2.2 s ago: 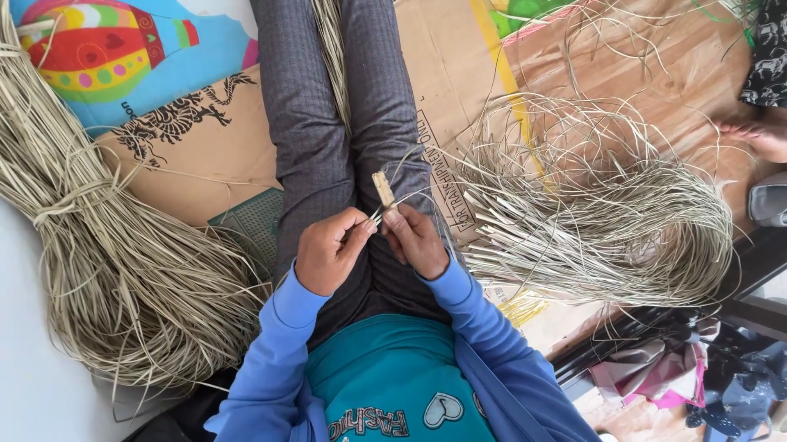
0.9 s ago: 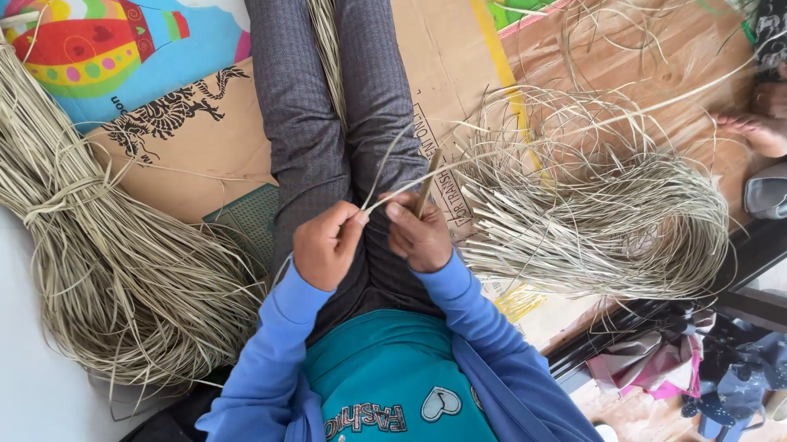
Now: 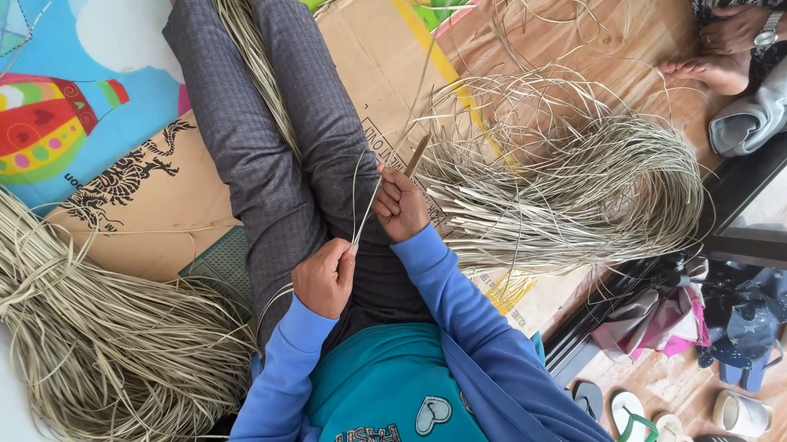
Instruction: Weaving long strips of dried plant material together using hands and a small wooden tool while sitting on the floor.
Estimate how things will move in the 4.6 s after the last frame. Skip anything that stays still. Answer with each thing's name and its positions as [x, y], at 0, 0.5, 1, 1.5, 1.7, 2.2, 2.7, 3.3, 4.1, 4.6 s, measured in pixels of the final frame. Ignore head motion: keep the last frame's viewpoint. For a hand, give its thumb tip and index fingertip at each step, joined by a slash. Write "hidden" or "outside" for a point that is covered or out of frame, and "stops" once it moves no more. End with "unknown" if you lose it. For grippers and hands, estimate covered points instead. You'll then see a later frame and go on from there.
small flat wooden tool: [412, 165] [418, 158] [396, 185] [408, 174] [411, 172] [487, 151] [404, 196] [396, 157] [403, 205] [357, 208]
few long dried plant strips: [360, 230] [360, 233] [350, 231] [351, 237] [350, 242] [319, 222] [339, 222] [324, 261] [340, 239] [347, 253]
left hand: [352, 245]/[349, 261] [352, 251]/[349, 264] [341, 245]/[342, 259] [344, 251]/[340, 267] [344, 256]/[339, 272] [277, 249]/[278, 267] [326, 233]/[327, 257] [306, 299]/[305, 308] [333, 258]/[331, 275] [339, 262]/[332, 286]
right hand: [384, 172]/[382, 168] [404, 154]/[386, 148] [377, 183]/[363, 176] [384, 184]/[374, 180] [389, 181]/[380, 175] [473, 140]/[467, 134] [408, 187]/[375, 190] [383, 164]/[398, 186] [381, 206]/[353, 213] [336, 213]/[365, 225]

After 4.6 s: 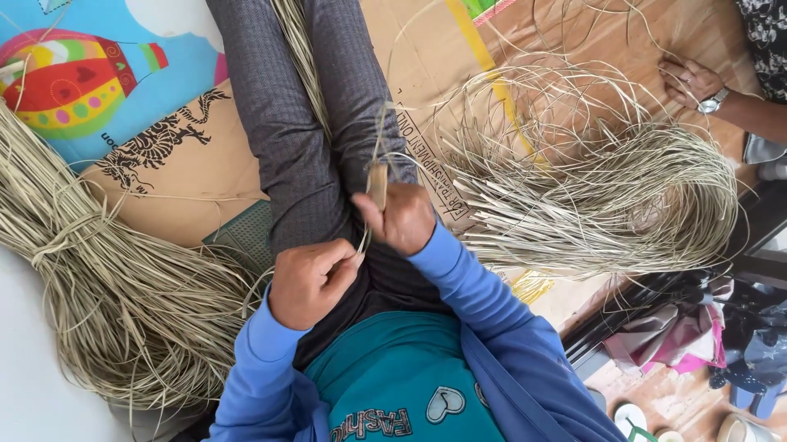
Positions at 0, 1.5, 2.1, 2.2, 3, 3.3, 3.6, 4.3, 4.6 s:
small flat wooden tool: [378, 196] [390, 209] [379, 142] [412, 117] [382, 231] [367, 227] [348, 224] [492, 126] [473, 183]
few long dried plant strips: [364, 242] [367, 240] [354, 246] [329, 262] [349, 258] [344, 253] [334, 245] [296, 276] [309, 222]
left hand: [356, 250]/[347, 273] [356, 243]/[350, 260] [339, 283]/[335, 288] [310, 304]/[303, 307] [330, 270]/[323, 275] [336, 261]/[330, 266] [332, 251]/[330, 252] [269, 301]/[260, 300] [298, 263]/[298, 265]
right hand: [356, 201]/[383, 215] [368, 209]/[378, 223] [370, 150]/[383, 164] [409, 120]/[417, 143] [363, 238]/[369, 258] [350, 236]/[363, 248] [332, 227]/[356, 229] [473, 122]/[468, 152] [467, 171]/[433, 184]

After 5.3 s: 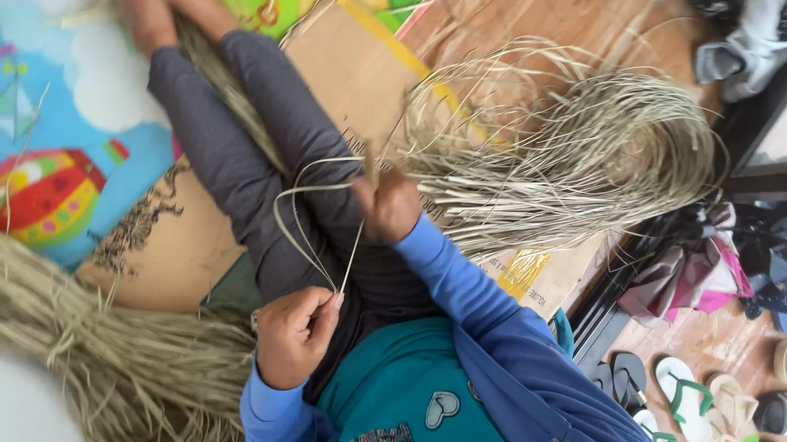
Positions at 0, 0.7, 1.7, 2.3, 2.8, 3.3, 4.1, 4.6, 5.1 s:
small flat wooden tool: [371, 184] [374, 227] [345, 226] [372, 223] [331, 246] [339, 247] [331, 241] [322, 260] [413, 188]
few long dried plant strips: [332, 276] [258, 264] [304, 257] [309, 265] [328, 257] [327, 267] [326, 272] [332, 280] [305, 259]
left hand: [334, 303]/[327, 313] [251, 295]/[262, 310] [279, 264]/[279, 281] [284, 273]/[292, 283] [308, 262]/[315, 279] [310, 266]/[306, 280] [299, 278]/[303, 293] [313, 279]/[316, 290] [247, 283]/[254, 297]
right hand: [353, 186]/[375, 193] [392, 260]/[377, 227] [354, 223]/[373, 254] [380, 201]/[390, 246] [336, 250]/[340, 268] [352, 242]/[371, 271] [341, 243]/[345, 269] [332, 256]/[360, 281] [421, 181]/[436, 218]

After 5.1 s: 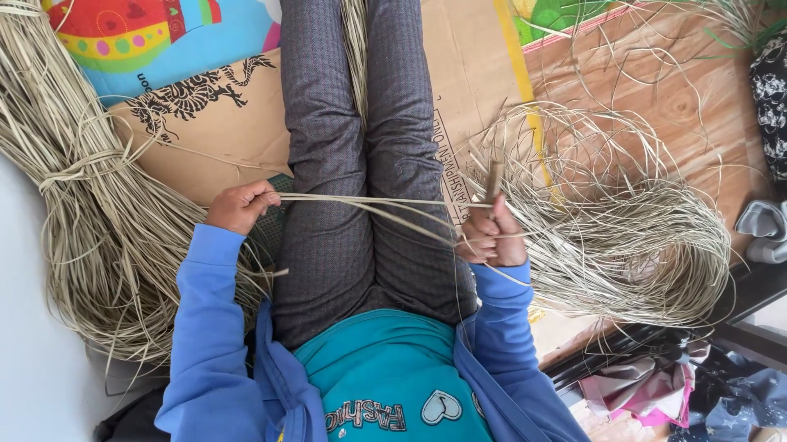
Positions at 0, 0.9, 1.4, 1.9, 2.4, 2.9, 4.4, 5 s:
small flat wooden tool: [493, 194] [382, 196] [413, 200] [442, 194] [443, 201] [458, 192] [451, 188] [441, 180]
few long dried plant strips: [350, 200] [378, 206] [368, 208] [361, 202] [377, 214] [386, 222] [390, 228] [388, 213]
left hand: [273, 190]/[273, 206] [364, 210]/[360, 227] [334, 200]/[326, 215] [317, 204]/[308, 216] [348, 216]/[338, 229] [358, 225]/[346, 239] [358, 231]/[348, 257] [361, 220]/[354, 240]
right hand: [506, 192]/[497, 231] [383, 208]/[377, 225] [423, 202]/[426, 235] [453, 191]/[441, 217] [419, 207]/[414, 203] [433, 199]/[426, 192] [465, 169]/[441, 168] [421, 189]/[413, 188]

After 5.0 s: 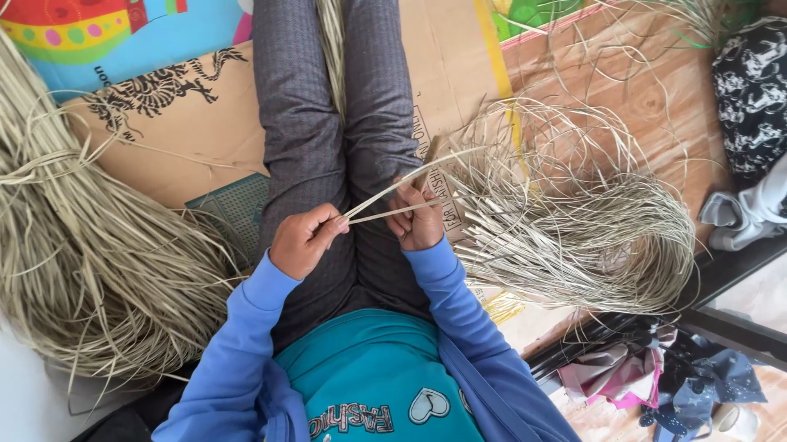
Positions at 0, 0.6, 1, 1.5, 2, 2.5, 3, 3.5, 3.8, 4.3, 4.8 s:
small flat wooden tool: [424, 174] [438, 175] [435, 176] [433, 175] [435, 175] [434, 175] [441, 174] [427, 163] [455, 163] [497, 160] [400, 183]
few long dried plant strips: [371, 209] [373, 208] [370, 208] [370, 208] [371, 210] [369, 210] [356, 219] [349, 205] [339, 209] [291, 203] [344, 176]
left hand: [343, 216]/[337, 237] [341, 218]/[335, 240] [340, 217]/[334, 239] [340, 219]/[333, 240] [340, 221]/[333, 242] [338, 222]/[332, 242] [316, 232]/[310, 250] [313, 216]/[311, 232] [284, 226]/[279, 243] [186, 235]/[195, 242] [316, 198]/[314, 209]
right hand: [404, 183]/[396, 182] [415, 177]/[415, 187] [411, 178]/[413, 178] [409, 178]/[408, 173] [417, 176]/[411, 176] [411, 177]/[408, 174] [421, 173]/[417, 169] [418, 174]/[398, 169] [431, 168]/[420, 171] [480, 162]/[465, 162] [406, 181]/[377, 194]

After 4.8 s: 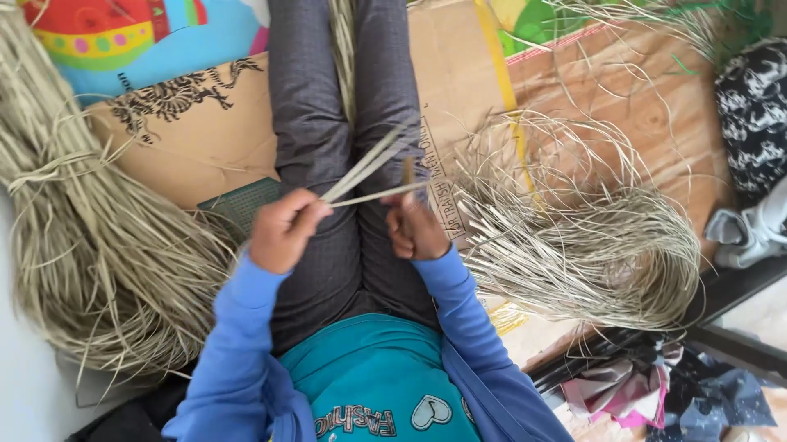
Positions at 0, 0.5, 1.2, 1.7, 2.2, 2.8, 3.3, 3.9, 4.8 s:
small flat wooden tool: [407, 194] [401, 239] [385, 224] [400, 224] [400, 226] [447, 210] [467, 206] [524, 205] [450, 227]
few long dried plant strips: [354, 185] [353, 178] [355, 226] [364, 231] [370, 229] [326, 205] [312, 204] [339, 196] [374, 207]
left hand: [327, 206]/[325, 217] [330, 193]/[325, 213] [335, 208]/[351, 220] [341, 216]/[362, 218] [349, 216]/[368, 219] [235, 178]/[236, 185] [205, 180]/[201, 183] [242, 176]/[243, 182] [356, 209]/[347, 228]
right hand: [413, 192]/[385, 204] [379, 251]/[392, 252] [387, 227]/[384, 223] [379, 230]/[381, 234] [375, 240]/[380, 236] [441, 223]/[453, 215] [466, 214]/[478, 216] [519, 210]/[532, 218] [422, 225]/[412, 214]

